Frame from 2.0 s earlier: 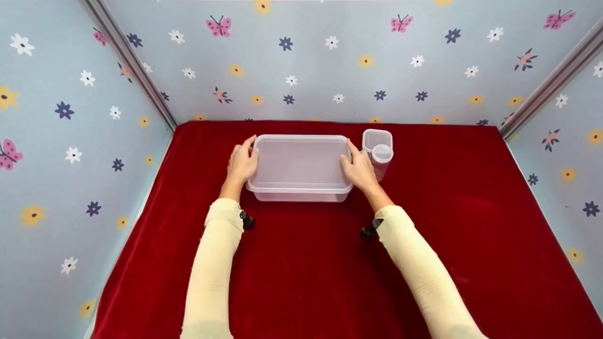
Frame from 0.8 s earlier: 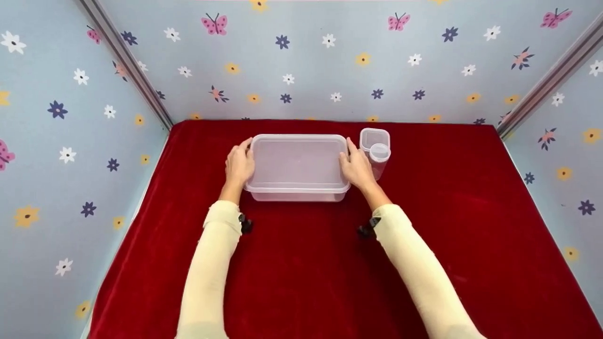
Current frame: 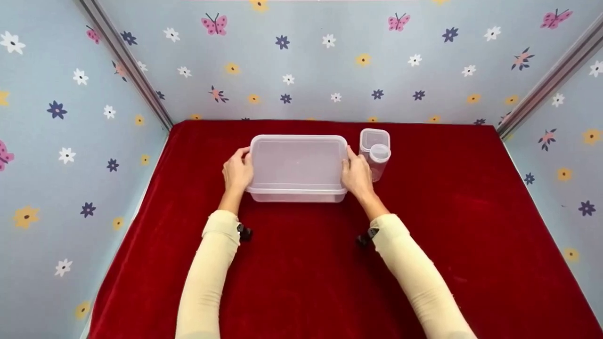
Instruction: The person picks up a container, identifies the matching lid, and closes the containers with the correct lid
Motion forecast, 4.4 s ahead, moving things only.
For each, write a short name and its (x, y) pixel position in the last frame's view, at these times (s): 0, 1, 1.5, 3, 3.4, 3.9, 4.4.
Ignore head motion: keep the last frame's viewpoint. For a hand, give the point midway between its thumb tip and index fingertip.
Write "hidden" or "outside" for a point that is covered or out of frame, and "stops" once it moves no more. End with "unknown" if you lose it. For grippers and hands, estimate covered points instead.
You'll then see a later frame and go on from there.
large clear rectangular lid: (298, 162) (298, 163) (297, 163) (300, 149) (304, 143) stops
large clear rectangular container: (298, 172) (298, 172) (297, 173) (300, 159) (304, 152) stops
left hand: (244, 147) (241, 157) (239, 159) (247, 161) (253, 153) stops

